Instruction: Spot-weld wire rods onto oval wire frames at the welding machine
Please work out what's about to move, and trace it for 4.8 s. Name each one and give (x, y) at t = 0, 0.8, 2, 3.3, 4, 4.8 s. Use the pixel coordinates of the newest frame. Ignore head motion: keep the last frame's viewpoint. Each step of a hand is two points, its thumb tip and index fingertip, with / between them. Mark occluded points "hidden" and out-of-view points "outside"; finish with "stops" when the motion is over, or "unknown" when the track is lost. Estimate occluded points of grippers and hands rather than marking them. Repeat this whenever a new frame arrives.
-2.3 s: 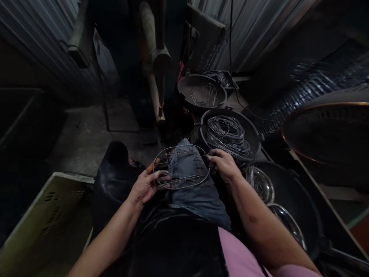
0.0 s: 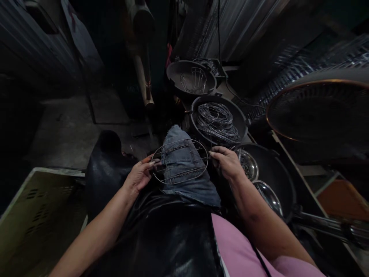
oval wire frame: (180, 162) (179, 163) (182, 168) (187, 161) (186, 177) (185, 175)
short wire rod: (211, 146) (208, 148) (211, 147) (216, 153) (214, 169) (215, 170)
left hand: (155, 163)/(155, 155) (154, 165)/(157, 157) (162, 152)/(165, 155) (165, 172)/(167, 160) (162, 179)/(160, 165) (161, 173)/(163, 165)
right hand: (210, 153)/(210, 152) (204, 157)/(209, 158) (204, 155)/(206, 157) (219, 156)/(217, 148) (215, 171)/(211, 166) (215, 171)/(213, 163)

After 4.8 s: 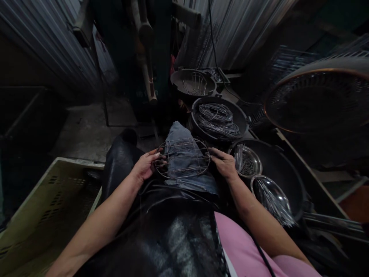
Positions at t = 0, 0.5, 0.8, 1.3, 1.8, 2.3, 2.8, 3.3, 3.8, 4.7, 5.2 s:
oval wire frame: (182, 158) (182, 158) (181, 158) (181, 159) (181, 158) (182, 158) (181, 159) (176, 154) (173, 153) (175, 157) (175, 158)
short wire rod: (210, 155) (215, 152) (215, 147) (216, 147) (216, 147) (216, 147) (215, 147) (210, 147) (199, 159) (174, 155) (173, 154)
left hand: (160, 155)/(162, 150) (161, 156)/(162, 149) (160, 157)/(161, 148) (160, 157)/(160, 148) (160, 157)/(160, 148) (160, 156)/(160, 148) (157, 154)/(159, 146) (148, 147)/(152, 142) (142, 147)/(148, 142) (147, 150)/(152, 143) (146, 149)/(152, 144)
right hand: (209, 156)/(208, 149) (213, 150)/(212, 148) (208, 152)/(208, 150) (208, 152)/(208, 150) (208, 152)/(208, 150) (208, 151)/(208, 150) (208, 149)/(207, 151) (209, 144)/(207, 146) (194, 163)/(193, 158) (175, 154)/(174, 151) (173, 157)/(171, 152)

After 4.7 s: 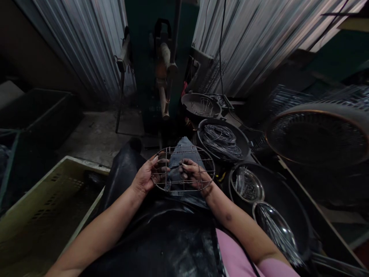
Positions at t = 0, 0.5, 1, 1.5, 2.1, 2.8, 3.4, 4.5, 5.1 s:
oval wire frame: (183, 169) (183, 170) (182, 170) (182, 170) (181, 169) (180, 170) (179, 169) (174, 164) (170, 162)
short wire rod: (183, 167) (181, 166) (180, 165) (181, 166) (184, 165) (183, 163) (185, 165) (185, 164) (192, 172)
left hand: (159, 159)/(163, 153) (158, 158)/(163, 154) (158, 159)/(163, 155) (159, 159)/(163, 156) (156, 159)/(162, 155) (156, 159)/(161, 155) (157, 159)/(161, 155) (152, 158)/(156, 155) (150, 158)/(153, 154)
right hand: (184, 166)/(182, 163) (182, 168)/(180, 164) (182, 170)/(179, 166) (182, 170)/(181, 167) (184, 169)/(184, 166) (185, 168)/(184, 164) (185, 165)/(186, 164) (184, 167)/(185, 165) (192, 165)/(195, 163)

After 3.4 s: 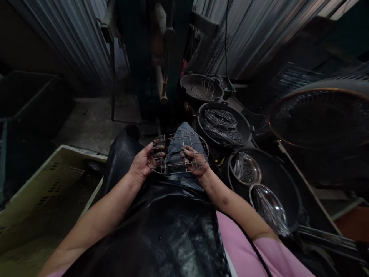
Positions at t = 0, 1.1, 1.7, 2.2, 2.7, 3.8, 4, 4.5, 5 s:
oval wire frame: (178, 154) (173, 150) (168, 147) (181, 136) (179, 149) (165, 126) (162, 124) (162, 123) (163, 125)
short wire rod: (184, 150) (184, 149) (191, 157) (205, 131) (174, 105) (185, 137) (169, 124) (162, 115) (163, 119)
left hand: (154, 145)/(159, 141) (149, 143)/(153, 140) (147, 144)/(150, 140) (165, 154)/(168, 146) (158, 164)/(164, 128) (140, 119)/(141, 116) (138, 119)/(138, 117) (138, 120)/(138, 117) (139, 122)/(141, 118)
right hand: (184, 151)/(185, 149) (183, 152)/(184, 151) (192, 151)/(194, 148) (202, 128)/(206, 127) (179, 111)/(178, 111) (184, 137)/(184, 136) (167, 125)/(167, 125) (163, 119)/(163, 119) (165, 121)/(164, 121)

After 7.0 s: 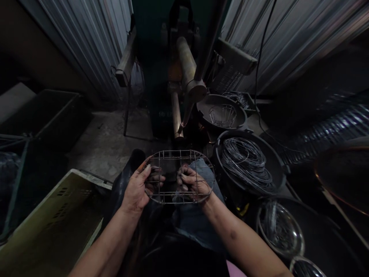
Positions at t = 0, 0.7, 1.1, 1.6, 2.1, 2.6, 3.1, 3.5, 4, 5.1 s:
oval wire frame: (179, 177) (179, 173) (180, 173) (181, 170) (180, 168) (180, 168) (181, 166) (181, 157) (181, 151) (181, 150)
short wire rod: (182, 169) (182, 166) (182, 165) (182, 163) (181, 162) (181, 162) (183, 158) (182, 150) (183, 144) (184, 143)
left hand: (152, 168)/(152, 159) (153, 163)/(153, 156) (154, 163)/(154, 156) (154, 159)/(154, 152) (154, 160)/(156, 155) (155, 160)/(157, 154) (154, 156)/(153, 150) (153, 148)/(154, 142) (154, 141)/(156, 136) (154, 141)/(156, 135)
right hand: (182, 176)/(181, 174) (182, 172)/(182, 168) (182, 172)/(182, 169) (182, 169)/(182, 165) (182, 168)/(182, 165) (183, 169)/(183, 166) (183, 166)/(184, 163) (183, 156)/(183, 154) (184, 150)/(183, 147) (185, 148)/(184, 146)

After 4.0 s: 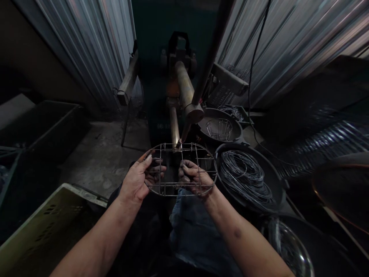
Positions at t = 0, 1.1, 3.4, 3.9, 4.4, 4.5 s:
oval wire frame: (180, 169) (181, 168) (194, 193) (192, 201) stops
short wire rod: (183, 162) (183, 161) (195, 188) (193, 192) stops
left hand: (153, 159)/(155, 153) (153, 158)/(155, 153) (165, 185)/(167, 178) (160, 190)/(162, 182) stops

